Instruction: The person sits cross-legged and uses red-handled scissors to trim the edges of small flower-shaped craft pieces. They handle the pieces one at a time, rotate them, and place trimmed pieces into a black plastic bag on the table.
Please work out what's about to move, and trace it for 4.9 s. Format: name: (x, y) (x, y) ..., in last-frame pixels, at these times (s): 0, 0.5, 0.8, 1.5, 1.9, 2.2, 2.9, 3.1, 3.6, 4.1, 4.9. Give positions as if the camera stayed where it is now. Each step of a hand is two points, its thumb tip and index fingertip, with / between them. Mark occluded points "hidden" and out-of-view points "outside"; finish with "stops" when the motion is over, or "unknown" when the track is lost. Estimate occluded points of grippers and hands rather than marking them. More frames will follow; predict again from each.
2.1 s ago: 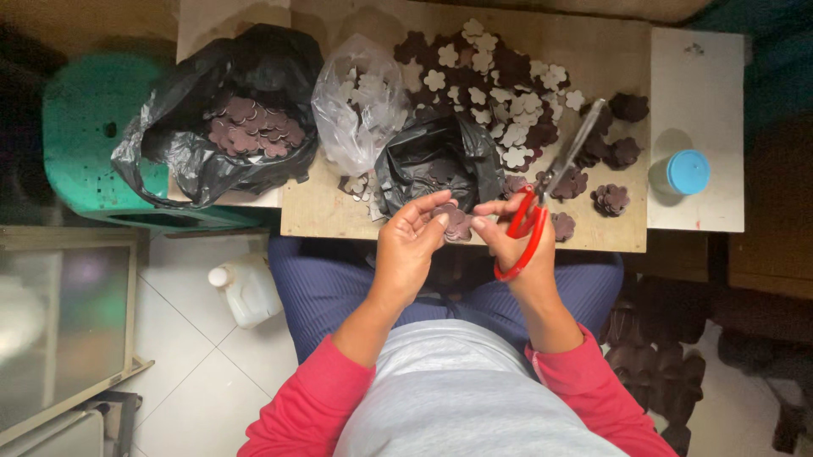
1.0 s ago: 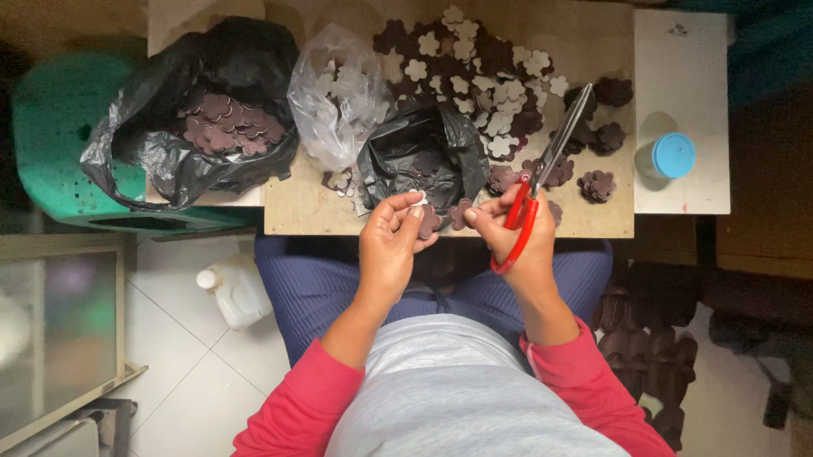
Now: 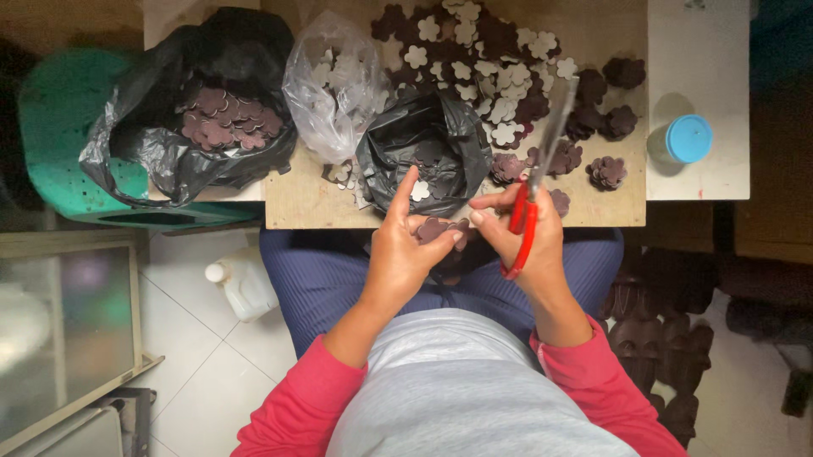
red-handled scissors: (532, 188) (564, 174) (535, 189) (467, 247) (465, 245) (465, 245) (476, 231) (519, 214) (548, 204) (532, 215) (602, 191)
small stack of brown flower cutouts: (441, 231) (461, 221) (451, 218) (434, 213) (433, 213) (433, 212) (430, 213) (448, 227) (456, 227) (470, 236) hidden
left hand: (452, 236)/(410, 170) (440, 224)/(427, 184) (440, 217)/(439, 189) (432, 212)/(421, 181) (432, 213)/(426, 188) (432, 211)/(428, 189) (430, 215)/(422, 189) (449, 228)/(442, 205) (411, 203)/(440, 195) (460, 227)/(461, 205) (388, 181)/(388, 165)
right hand: (477, 214)/(504, 201) (495, 207)/(524, 192) (473, 215)/(496, 204) (456, 275)/(452, 253) (460, 272)/(456, 259) (460, 270)/(457, 262) (472, 259)/(464, 254) (466, 241)/(488, 228) (483, 229)/(511, 215) (479, 237)/(507, 226) (562, 207)/(601, 207)

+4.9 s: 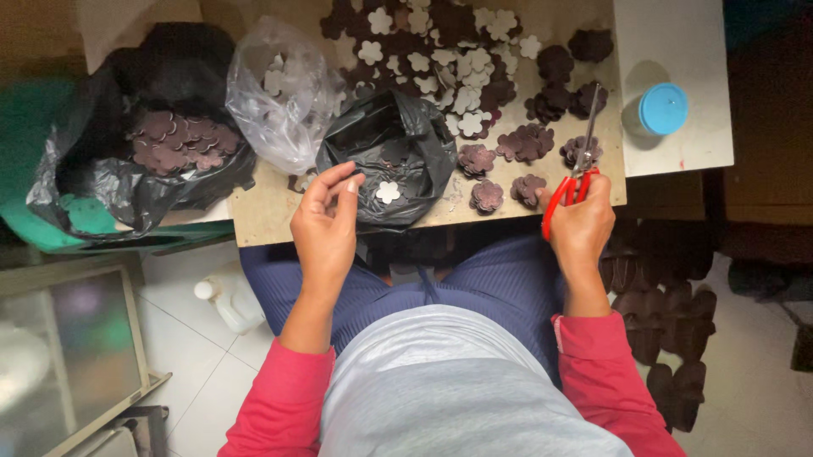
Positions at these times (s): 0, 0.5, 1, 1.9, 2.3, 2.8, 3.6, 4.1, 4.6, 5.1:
red-handled scissors: (579, 170) (586, 171) (546, 185) (448, 203) (425, 243) stops
brown flower cutout: hidden hidden (393, 147) (383, 203) stops
left hand: (352, 186)/(351, 169) (397, 159)/(396, 155) (387, 145)/(383, 124) (378, 208)/(371, 194) (380, 206)/(380, 193) (386, 214)/(386, 194) stops
right hand: (540, 191)/(580, 187) (545, 188)/(586, 183) (502, 199)/(531, 192) (439, 220)/(425, 215) (416, 263)/(412, 247) (415, 257)/(413, 243) (416, 262)/(422, 249) stops

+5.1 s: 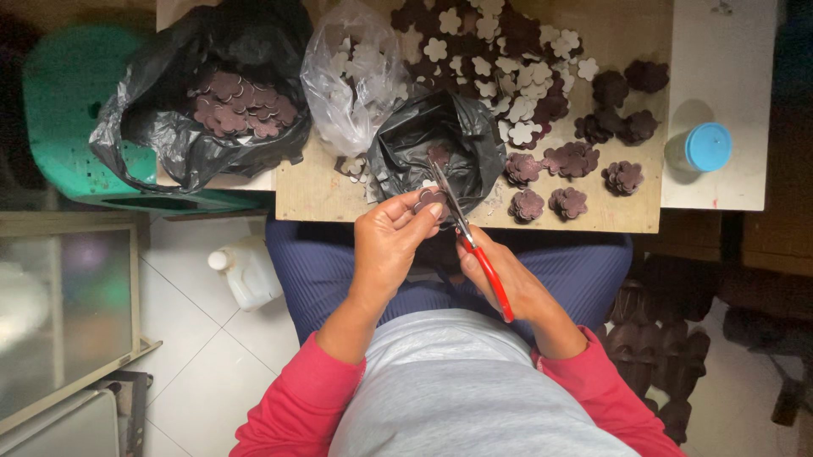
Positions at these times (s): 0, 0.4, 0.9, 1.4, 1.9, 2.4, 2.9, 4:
red-handled scissors: (467, 237) (477, 229) (531, 200) (534, 206) (550, 221) (515, 181) (512, 162) (520, 184)
brown flower cutout: (432, 203) (430, 202) (450, 216) (462, 231) (482, 242) (455, 208) (466, 178) (460, 206)
brown flower cutout: (438, 154) (438, 154) (438, 154) (438, 154) (446, 175) (453, 195) (435, 182) (458, 203)
left hand: (433, 208)/(435, 190) (429, 205)/(434, 187) (421, 201)/(446, 194) (452, 211)/(457, 206) (438, 155)/(438, 138) (450, 193)/(470, 183) (431, 188)/(428, 177) (453, 192)/(459, 182)
right hand: (460, 256)/(458, 251) (472, 243)/(466, 254) (466, 222)/(493, 210) (472, 235)/(496, 221) (490, 247)/(519, 235) (458, 215)/(486, 196) (472, 180)/(504, 171) (464, 210)/(493, 195)

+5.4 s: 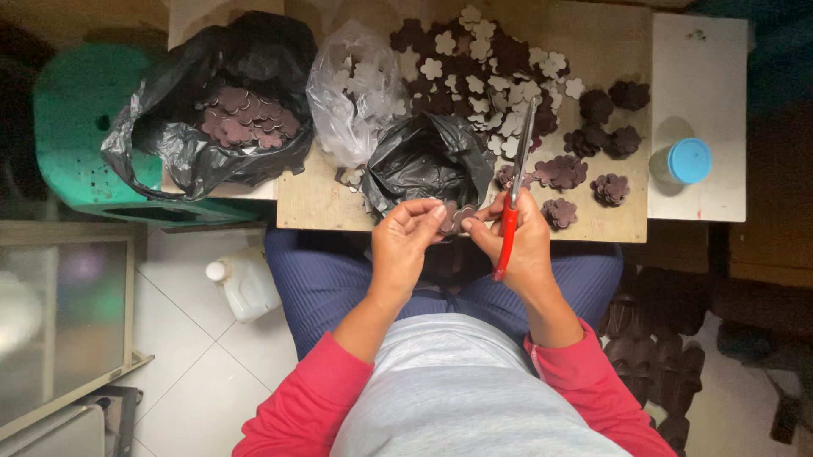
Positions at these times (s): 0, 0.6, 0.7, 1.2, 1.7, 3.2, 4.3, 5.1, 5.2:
red-handled scissors: (513, 198) (541, 192) (544, 192) (509, 201) (511, 206) (433, 208) (511, 178) (487, 174) (485, 174)
brown flower cutout: (462, 218) (480, 215) (479, 216) (459, 225) (461, 224) (601, 224) stops
brown flower cutout with grey back: hidden hidden hidden hidden hidden hidden (459, 197) (411, 198) (410, 198)
small black plastic bag: (428, 168) (428, 168) (428, 168) (428, 168) (428, 168) (418, 187) (426, 180) (432, 175) (432, 175)
left hand: (437, 212)/(439, 206) (426, 205)/(430, 202) (429, 206)/(433, 203) (442, 213)/(451, 214) (452, 230)/(451, 213) (414, 249)/(400, 222) (428, 192)/(424, 188) (420, 198)/(411, 176) (422, 198)/(415, 180)
right hand: (468, 222)/(495, 210) (486, 219)/(515, 204) (486, 222)/(513, 207) (464, 228)/(491, 217) (463, 230)/(494, 216) (431, 224)/(451, 203) (471, 198)/(494, 190) (448, 197)/(477, 178) (438, 204)/(475, 177)

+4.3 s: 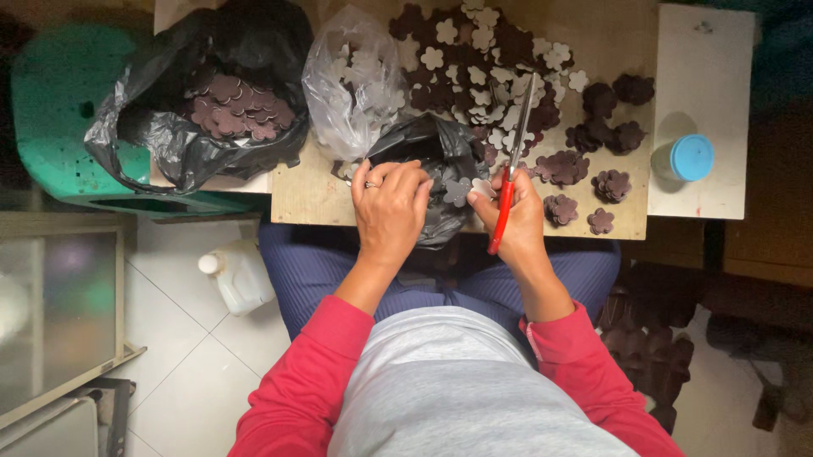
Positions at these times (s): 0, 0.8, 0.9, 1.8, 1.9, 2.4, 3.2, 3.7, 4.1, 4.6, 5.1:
red-handled scissors: (511, 173) (487, 169) (485, 169) (510, 165) (497, 168) (459, 190) (504, 171) (511, 176) (508, 201) (529, 179) (496, 180)
brown flower cutout with grey back: (457, 192) (409, 192) (407, 192) (434, 197) (435, 196) (399, 194) (443, 214) (446, 208) (442, 202) (449, 209) (452, 205)
brown flower cutout with grey back: hidden hidden hidden (415, 196) (419, 198) (380, 193) (417, 212) (419, 210) (411, 202) (418, 211) (420, 209)
left hand: (426, 187)/(422, 182) (418, 193)/(409, 170) (419, 192)/(413, 174) (423, 195)/(418, 180) (430, 198)/(427, 183) (389, 187)/(385, 172) (433, 200)/(436, 193) (408, 184)/(426, 187) (434, 200)/(428, 185) (441, 206)/(436, 196) (437, 201)/(436, 193)
right hand: (470, 193)/(493, 185) (447, 192)/(476, 173) (436, 199)/(474, 172) (457, 180)/(482, 175) (447, 192)/(476, 179) (448, 209)/(481, 199) (450, 218)/(467, 197) (457, 208)/(482, 188) (469, 216)/(488, 201) (477, 200)/(495, 188) (452, 209)/(476, 195)

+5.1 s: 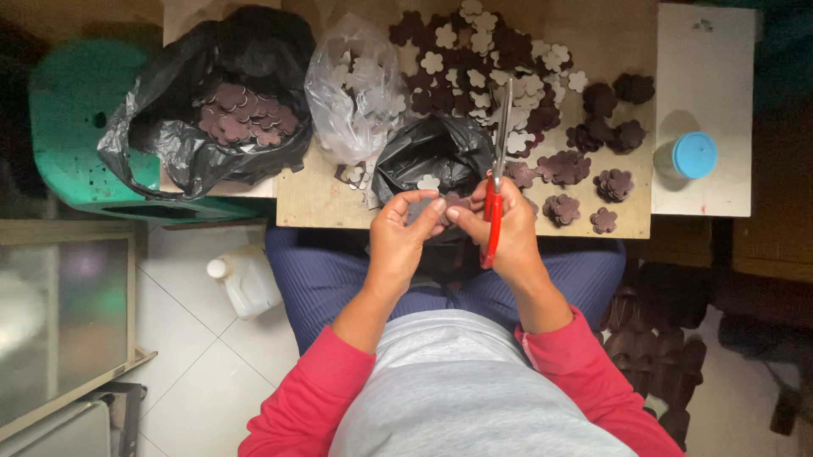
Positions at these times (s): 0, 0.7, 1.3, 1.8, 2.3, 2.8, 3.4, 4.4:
red-handled scissors: (497, 182) (471, 192) (523, 171) (529, 181) (539, 173) (535, 177) (515, 182) (509, 181)
brown flower cutout with grey back: (453, 207) (438, 212) (474, 194) (467, 207) (475, 201) (437, 211) (451, 212) (451, 214)
brown flower cutout with grey back: (422, 211) (430, 212) (425, 208) (436, 206) (434, 204) (430, 211) (447, 214) (447, 215)
left hand: (438, 203)/(437, 194) (418, 201)/(434, 186) (408, 195)/(424, 180) (431, 209)/(423, 190) (395, 193)/(424, 188) (429, 212)/(419, 188) (416, 203)/(433, 192) (425, 208)/(435, 192)
right hand: (454, 210)/(478, 196) (437, 216)/(460, 194) (476, 199)/(497, 191) (476, 216)/(499, 197) (484, 210)/(509, 194) (489, 200)/(508, 191) (469, 211)/(488, 200) (466, 213)/(486, 201)

